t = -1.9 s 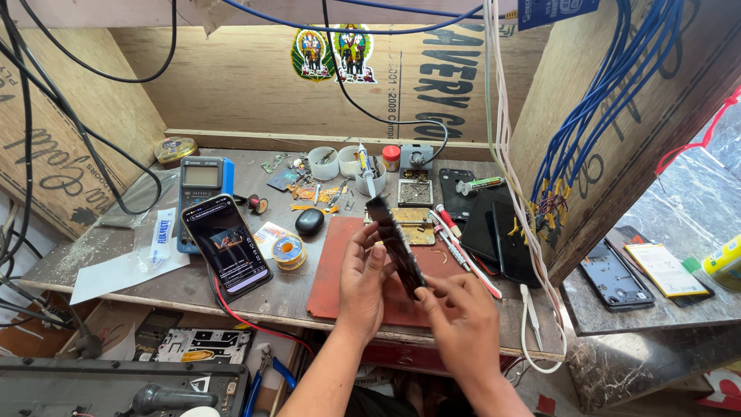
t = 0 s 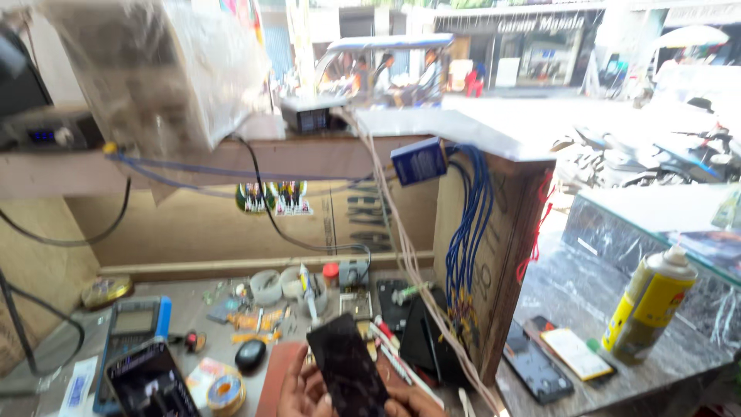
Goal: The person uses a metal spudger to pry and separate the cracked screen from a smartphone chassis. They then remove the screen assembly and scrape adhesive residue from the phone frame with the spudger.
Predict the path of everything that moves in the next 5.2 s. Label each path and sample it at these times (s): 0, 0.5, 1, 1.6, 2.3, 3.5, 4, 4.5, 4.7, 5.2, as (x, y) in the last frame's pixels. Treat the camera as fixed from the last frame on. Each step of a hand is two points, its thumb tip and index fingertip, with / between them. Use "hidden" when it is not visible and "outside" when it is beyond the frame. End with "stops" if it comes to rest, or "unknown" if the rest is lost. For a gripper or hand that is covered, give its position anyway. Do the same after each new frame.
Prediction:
black smartphone with cracked screen: (347, 368) (348, 364) (359, 379) (361, 384) (362, 384) (387, 368) (336, 387) (325, 386) (327, 386) (332, 387)
left hand: (328, 385)/(309, 337) (313, 362)/(276, 324) (346, 399)/(309, 341) (350, 402)/(316, 338) (350, 401)/(317, 338) (312, 388)/(313, 371) (305, 386)/(316, 348) (312, 386)/(300, 348) (313, 386)/(299, 347) (320, 385)/(299, 347)

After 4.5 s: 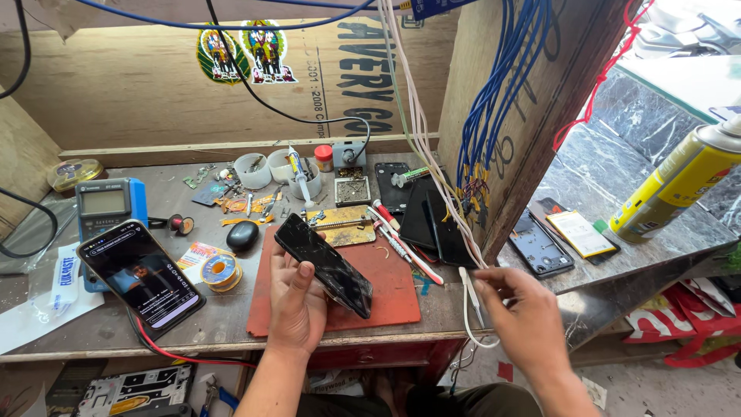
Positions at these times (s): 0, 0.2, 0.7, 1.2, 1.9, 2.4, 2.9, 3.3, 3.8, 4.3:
long metal tweezers (spudger): (476, 301) (476, 301) (481, 292) (498, 315) (461, 338) (410, 302) (403, 304) (404, 300) (410, 299) (415, 293)
left hand: (309, 265)/(294, 230) (310, 266)/(293, 230) (317, 265)/(294, 229) (324, 266)/(301, 230) (325, 271)/(307, 229) (321, 275)/(306, 229) (320, 279)/(307, 228) (324, 280)/(308, 227) (326, 283)/(310, 227) (334, 286)/(310, 229)
right hand: (474, 286)/(474, 274) (478, 303)/(476, 284) (488, 314)/(493, 287) (521, 342)/(525, 340) (463, 346)/(449, 337) (376, 302)/(375, 286) (374, 304)/(371, 289) (377, 298)/(373, 288) (377, 296)/(373, 286) (375, 294)/(371, 277)

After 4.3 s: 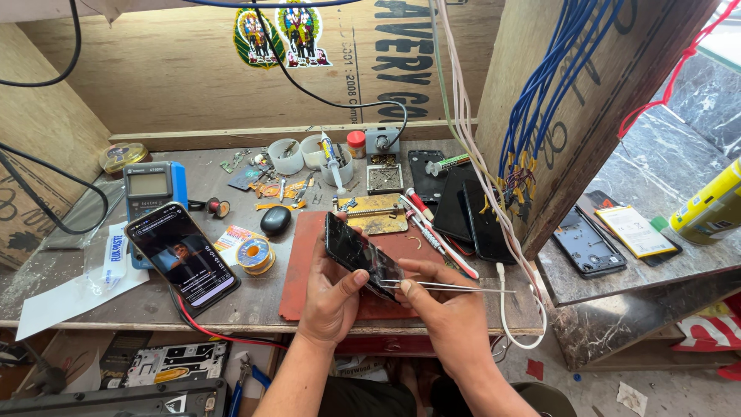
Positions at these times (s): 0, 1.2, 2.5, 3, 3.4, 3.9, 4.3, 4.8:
long metal tweezers (spudger): (449, 287) (445, 317) (452, 298) (450, 293) (447, 295) (446, 292) (446, 292) (448, 277)
right hand: (407, 285)/(402, 267) (401, 293)/(401, 285) (418, 284)/(410, 280) (413, 282)/(405, 280) (409, 284)/(401, 282) (408, 283)/(402, 280) (407, 282)/(401, 280) (409, 276)/(409, 275)

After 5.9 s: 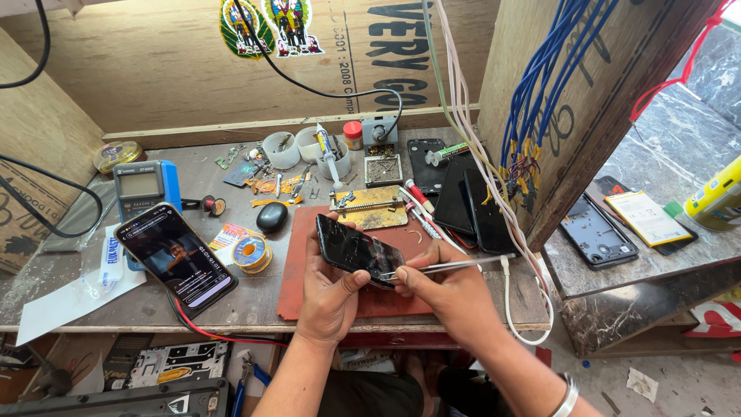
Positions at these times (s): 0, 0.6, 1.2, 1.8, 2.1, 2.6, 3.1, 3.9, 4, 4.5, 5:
long metal tweezers (spudger): (449, 266) (449, 289) (437, 323) (429, 321) (418, 328) (417, 327) (413, 328) (440, 296) (438, 296) (444, 267) (444, 268)
left hand: (368, 276)/(335, 217) (364, 271)/(332, 216) (366, 267)/(329, 221) (363, 262)/(326, 224) (366, 262)/(325, 224) (361, 271)/(321, 223) (359, 272)/(321, 222) (356, 269)/(323, 223) (357, 270)/(322, 223) stops
right hand: (403, 271)/(411, 273) (402, 276)/(409, 279) (392, 285)/(403, 290) (393, 290)/(402, 287) (388, 290)/(399, 290) (384, 292)/(395, 291) (381, 293)/(395, 294) (399, 281)/(397, 278) (399, 280)/(398, 277) (400, 262)/(401, 268) (400, 260)/(402, 268)

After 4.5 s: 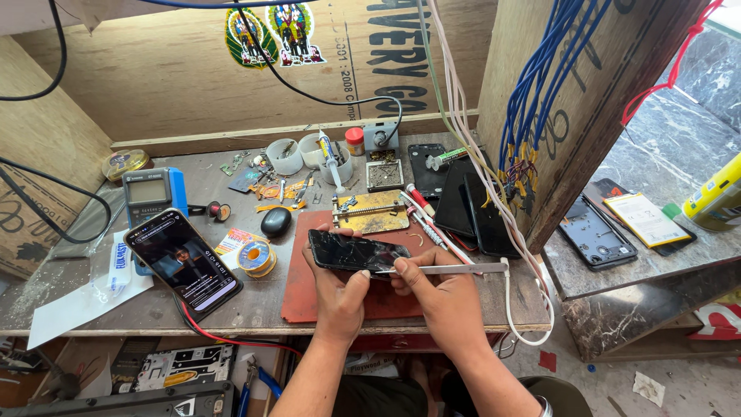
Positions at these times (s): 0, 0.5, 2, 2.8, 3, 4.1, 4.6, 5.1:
long metal tweezers (spudger): (446, 270) (446, 271) (413, 335) (431, 318) (432, 321) (455, 318) (441, 291) (408, 304)
left hand: (362, 277)/(329, 228) (363, 277)/(330, 228) (354, 275)/(329, 233) (343, 266)/(309, 239) (342, 269)/(307, 238) (339, 266)/(312, 235) (355, 273)/(319, 233) (366, 270)/(322, 234)
right hand: (402, 264)/(403, 271) (402, 263)/(404, 271) (380, 301)/(384, 291) (401, 286)/(410, 286) (403, 288)/(413, 287) (417, 289)/(426, 285) (403, 286)/(404, 270) (373, 298)/(369, 280)

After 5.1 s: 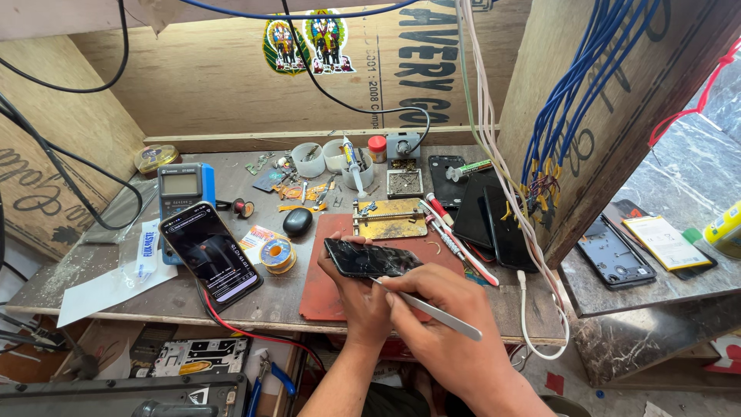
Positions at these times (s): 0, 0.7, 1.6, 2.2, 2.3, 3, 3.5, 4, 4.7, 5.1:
long metal tweezers (spudger): (426, 308) (405, 328) (401, 323) (381, 328) (387, 326) (475, 325) (488, 297) (476, 289) (482, 282) (508, 278)
left hand: (383, 273)/(342, 236) (383, 263)/(341, 235) (381, 260)/(341, 233) (341, 252)/(349, 247) (357, 254)/(344, 243) (362, 266)/(333, 234) (330, 258)/(344, 231) (331, 257)/(355, 229) (337, 257)/(365, 231) (343, 258)/(369, 229)
right hand: (393, 300)/(389, 282) (381, 310)/(374, 290) (375, 300)/(366, 285) (360, 309)/(352, 289) (365, 305)/(357, 285) (435, 306)/(446, 282) (456, 288)/(456, 268) (442, 282)/(441, 267) (453, 267)/(455, 253) (485, 259)/(486, 246)

